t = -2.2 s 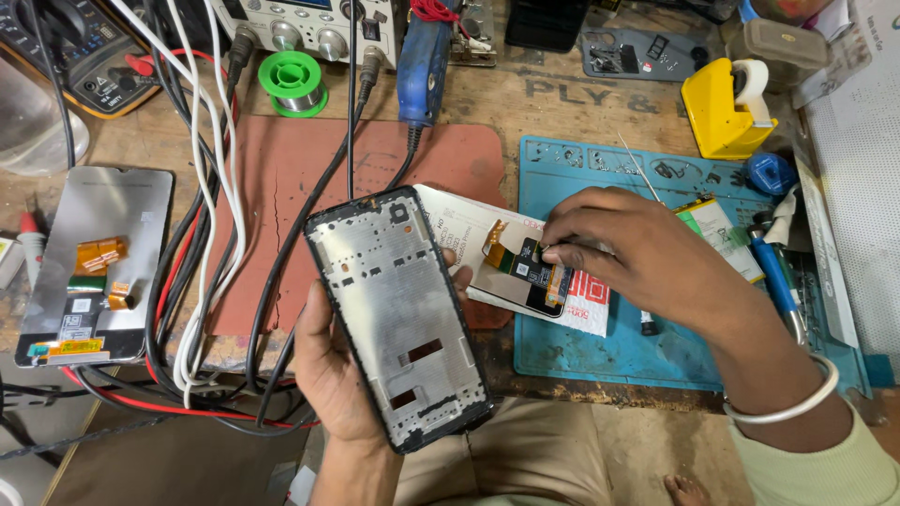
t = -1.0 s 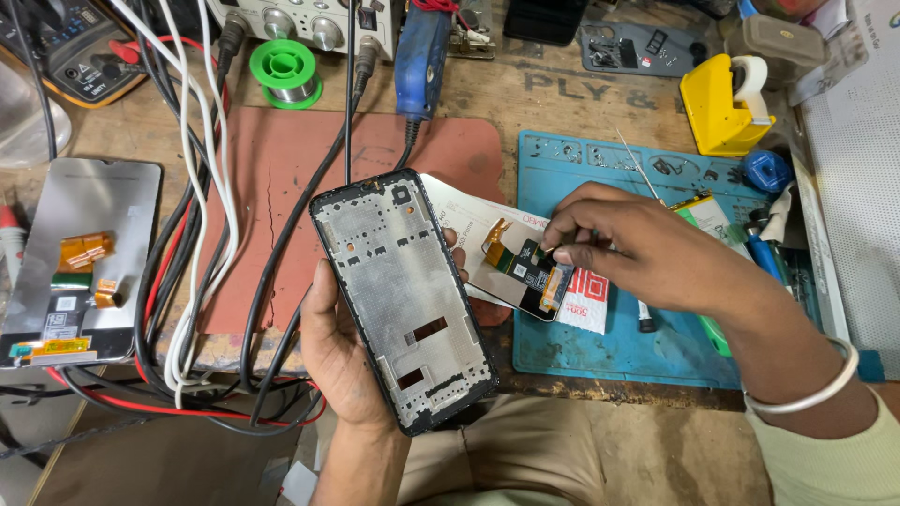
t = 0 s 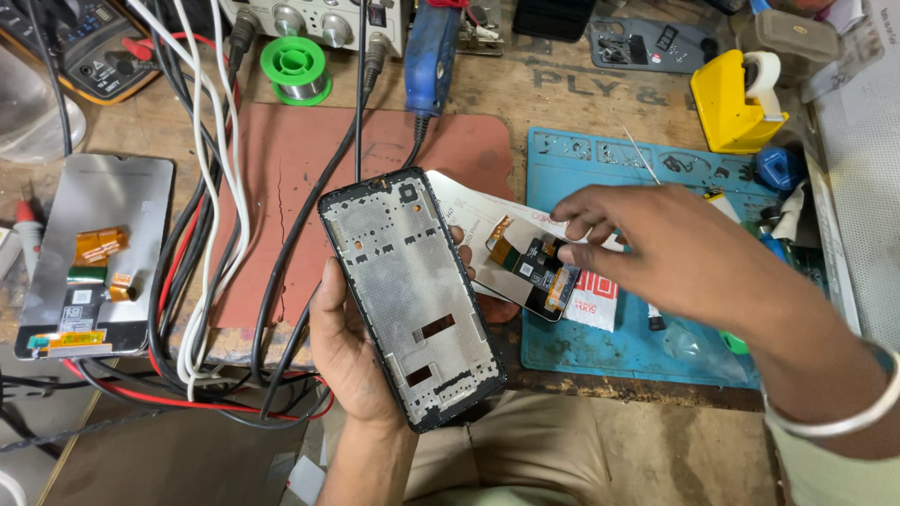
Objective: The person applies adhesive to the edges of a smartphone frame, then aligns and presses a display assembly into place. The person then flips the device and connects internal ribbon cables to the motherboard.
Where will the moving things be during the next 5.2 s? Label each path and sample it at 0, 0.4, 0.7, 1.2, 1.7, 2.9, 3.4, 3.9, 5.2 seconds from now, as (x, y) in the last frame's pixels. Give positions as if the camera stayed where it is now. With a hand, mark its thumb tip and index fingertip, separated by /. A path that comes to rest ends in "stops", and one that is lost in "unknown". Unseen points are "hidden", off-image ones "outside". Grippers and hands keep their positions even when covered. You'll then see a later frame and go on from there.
black smartphone frame with metal plate: (412, 298) (411, 301) (408, 308) (398, 317) (399, 312) (402, 331) (407, 338) (408, 345) (398, 322)
replacement display assembly with orange ribbon cable: (499, 250) (503, 242) (515, 242) (538, 235) (711, 207) (655, 242) (649, 241) (651, 241) (534, 311)
left hand: (324, 267)/(407, 219) (327, 266)/(413, 219) (319, 272)/(414, 227) (310, 281)/(398, 235) (315, 282)/(400, 244) (310, 294)/(425, 246) (313, 303)/(440, 253) (311, 312)/(445, 261) (342, 345)/(378, 263)
right hand: (553, 258)/(554, 215) (537, 322)/(565, 208) (537, 313)/(565, 229) (597, 258)/(568, 247) (797, 288)/(693, 235) (723, 314)/(654, 245) (713, 316)/(654, 238) (719, 319)/(657, 246) (517, 439)/(550, 317)

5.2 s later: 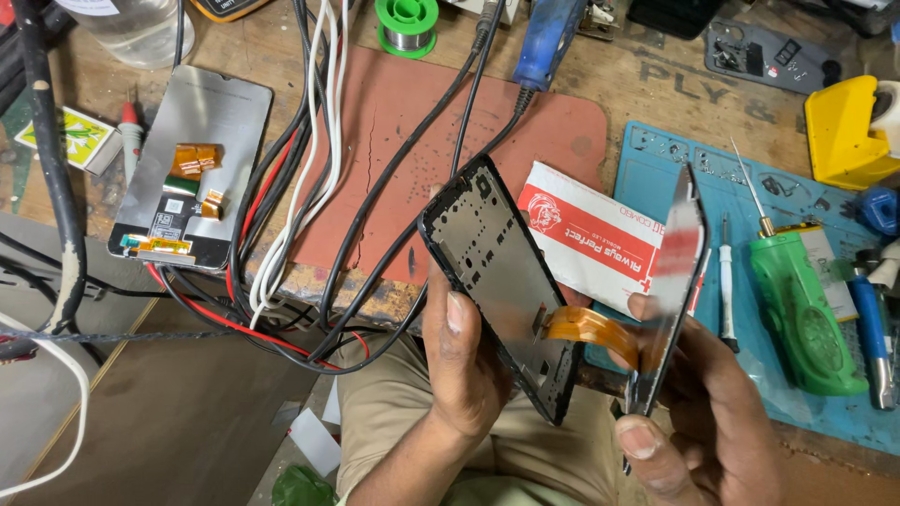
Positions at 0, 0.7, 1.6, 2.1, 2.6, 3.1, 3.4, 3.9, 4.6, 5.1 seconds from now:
replacement display assembly with orange ribbon cable: (667, 302) (645, 310) (592, 303) (581, 292) (566, 290) (578, 295) (572, 294) (565, 291) (575, 300) (587, 300)
left hand: (455, 298)/(480, 226) (459, 306)/(464, 221) (477, 324)/(451, 211) (484, 338)/(453, 217) (468, 323)/(443, 213) (477, 330)/(456, 212) (477, 330)/(459, 210) (486, 328)/(464, 211) (480, 329)/(459, 208) (492, 337)/(467, 209)
right hand: (633, 428)/(669, 312) (616, 418)/(643, 317) (622, 425)/(670, 290) (604, 406)/(688, 285) (594, 409)/(675, 269) (600, 411)/(686, 264) (593, 406)/(683, 260) (580, 404)/(678, 252) (605, 415)/(689, 270) (585, 386)/(690, 249)

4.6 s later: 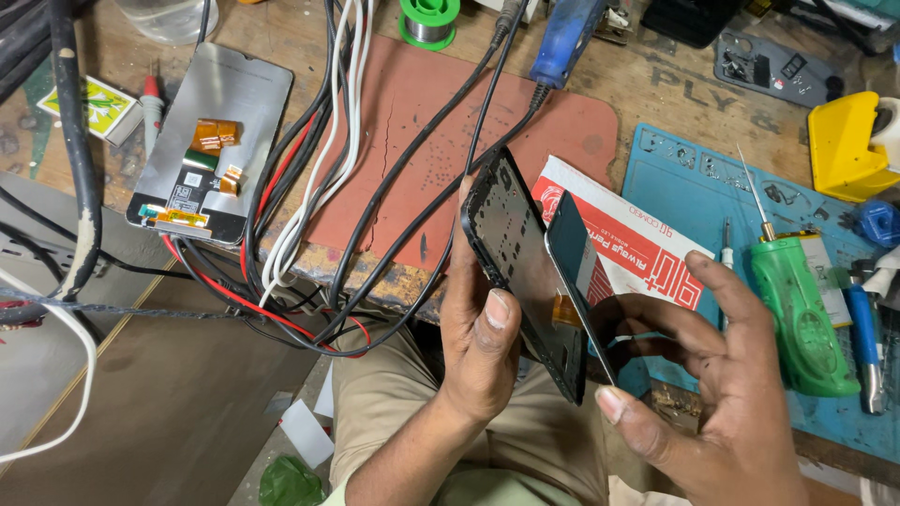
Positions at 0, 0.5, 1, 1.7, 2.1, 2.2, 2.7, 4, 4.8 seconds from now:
black smartphone frame with metal plate: (525, 274) (531, 274) (541, 281) (538, 281) (539, 281) (538, 280) (533, 281) (554, 279) (547, 283)
replacement display assembly with orange ribbon cable: (585, 287) (599, 285) (642, 253) (658, 283) (683, 294) (676, 291) (629, 312) (605, 284) (594, 268)
left hand: (500, 302)/(478, 191) (511, 310)/(486, 193) (530, 319)/(509, 201) (520, 309)/(507, 198) (520, 301)/(510, 188) (516, 297)/(505, 185) (500, 295)/(496, 189) (538, 302)/(513, 187) (533, 300)/(512, 190)
right hand: (611, 397)/(697, 262) (596, 365)/(700, 240) (622, 342)/(723, 229) (618, 407)/(660, 230) (634, 432)/(649, 253) (638, 407)/(654, 250) (626, 412)/(630, 260) (611, 380)/(665, 233) (598, 364)/(691, 214)

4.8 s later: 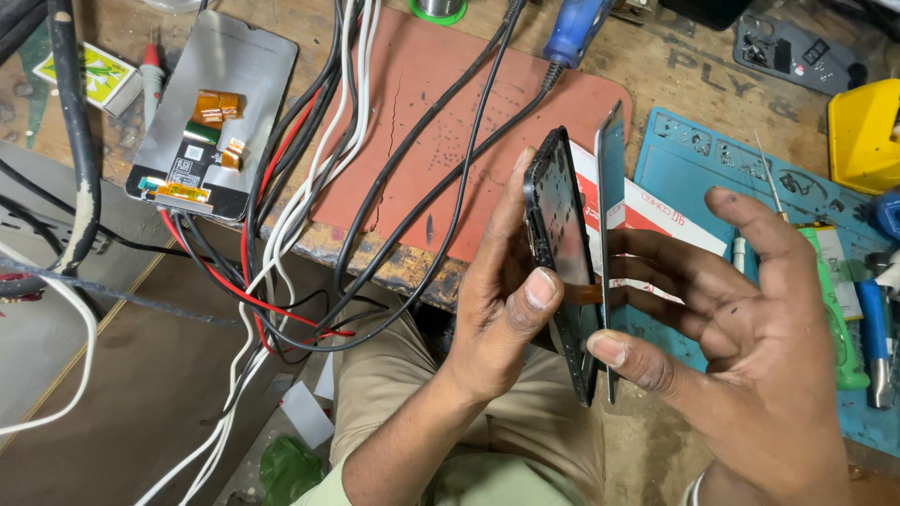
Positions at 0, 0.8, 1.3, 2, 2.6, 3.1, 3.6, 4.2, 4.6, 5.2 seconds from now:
black smartphone frame with metal plate: (560, 264) (552, 265) (547, 266) (545, 266) (547, 267) (550, 267) (553, 266) (553, 264) (548, 260) (523, 250)
replacement display assembly with orange ribbon cable: (609, 250) (591, 250) (576, 256) (572, 259) (572, 259) (571, 262) (567, 262) (564, 261) (555, 257) (526, 249)
left hand: (547, 281)/(525, 168) (541, 284)/(521, 165) (538, 274)/(515, 166) (537, 277)/(515, 163) (536, 277)/(517, 164) (537, 279)/(518, 165) (538, 280)/(515, 168) (539, 268)/(518, 165) (518, 236)/(513, 147) (436, 211)/(541, 185)
right hand: (610, 349)/(714, 195) (600, 343)/(714, 195) (588, 354)/(707, 202) (583, 360)/(694, 203) (585, 358)/(695, 203) (584, 359)/(692, 204) (582, 358)/(691, 205) (579, 356)/(687, 207) (562, 344)/(690, 189) (712, 270)/(737, 203)

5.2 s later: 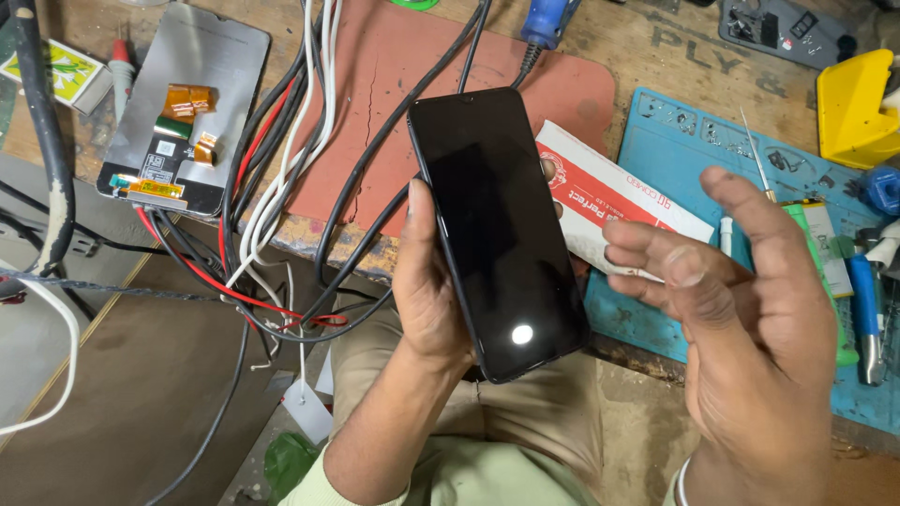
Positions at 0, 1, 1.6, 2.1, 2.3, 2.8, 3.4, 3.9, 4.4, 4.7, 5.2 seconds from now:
black smartphone frame with metal plate: (498, 235) (569, 338) (568, 346) (598, 357) (607, 370) (604, 378) (458, 261) (487, 189) (573, 180) (605, 187) (674, 147)
replacement display assembly with orange ribbon cable: (501, 233) (572, 341) (574, 353) (598, 368) (608, 380) (607, 389) (457, 262) (487, 191) (573, 180) (605, 187) (674, 147)
left hand: (407, 197)/(513, 168) (469, 278)/(595, 223) (495, 320)/(600, 264) (551, 389)/(608, 267) (602, 411)/(609, 271) (579, 404)/(597, 293) (351, 243)/(481, 193) (388, 155)/(476, 104) (520, 125)/(547, 94) (477, 143)/(550, 90) (505, 124)/(551, 98)
right hand: (682, 247)/(711, 178) (600, 353)/(662, 246) (590, 368)/(584, 268) (678, 355)/(876, 189) (685, 361)/(863, 197) (687, 371)/outside (562, 377)/(681, 236) (676, 320)/(686, 240) (644, 266)/(718, 188) (686, 248)/(719, 190) (777, 209)/(776, 156)

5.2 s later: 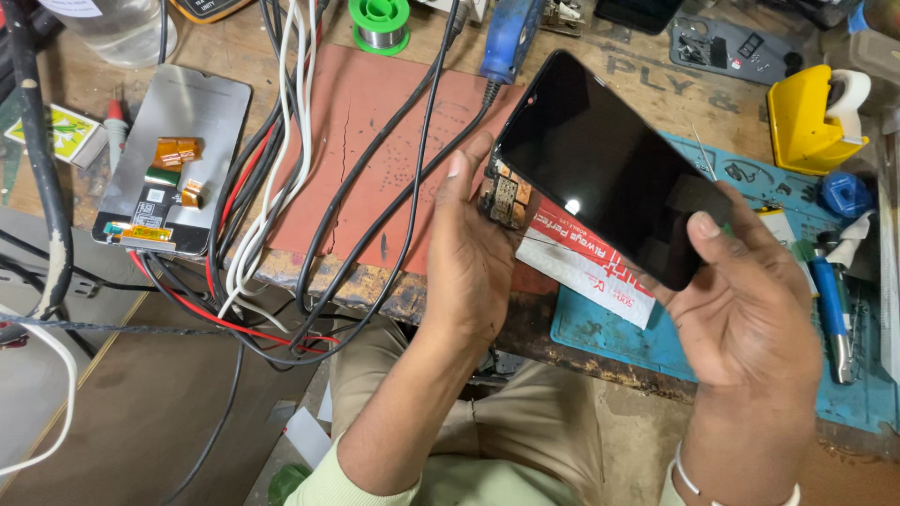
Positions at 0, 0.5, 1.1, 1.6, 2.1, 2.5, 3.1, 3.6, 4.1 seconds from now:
black smartphone frame with metal plate: (613, 170) (700, 80) (626, 181) (644, 201) (610, 197) (613, 201) (614, 206) (622, 205) (465, 125)
replacement display assembly with orange ribbon cable: (613, 170) (700, 82) (626, 185) (633, 211) (610, 208) (613, 211) (620, 220) (628, 217) (459, 132)
small phone motherboard: (506, 195) (566, 186) hidden hidden hidden (582, 138) stops
left hand: (451, 160)/(499, 132) (519, 173)/(541, 144) (601, 227)/(582, 112) (577, 207)/(575, 157) (548, 195)/(529, 139) (553, 195)/(537, 145) (580, 209)/(576, 169) (582, 209)/(584, 162) (345, 52)/(379, 28)
right hand: (703, 222)/(705, 174) (813, 79)/(873, 10) (649, 151)/(743, 65) (665, 215)/(710, 171) (684, 206)/(714, 177) (689, 219)/(721, 203) (684, 223)/(718, 201) (690, 209)/(723, 185) (607, 243)/(602, 192)

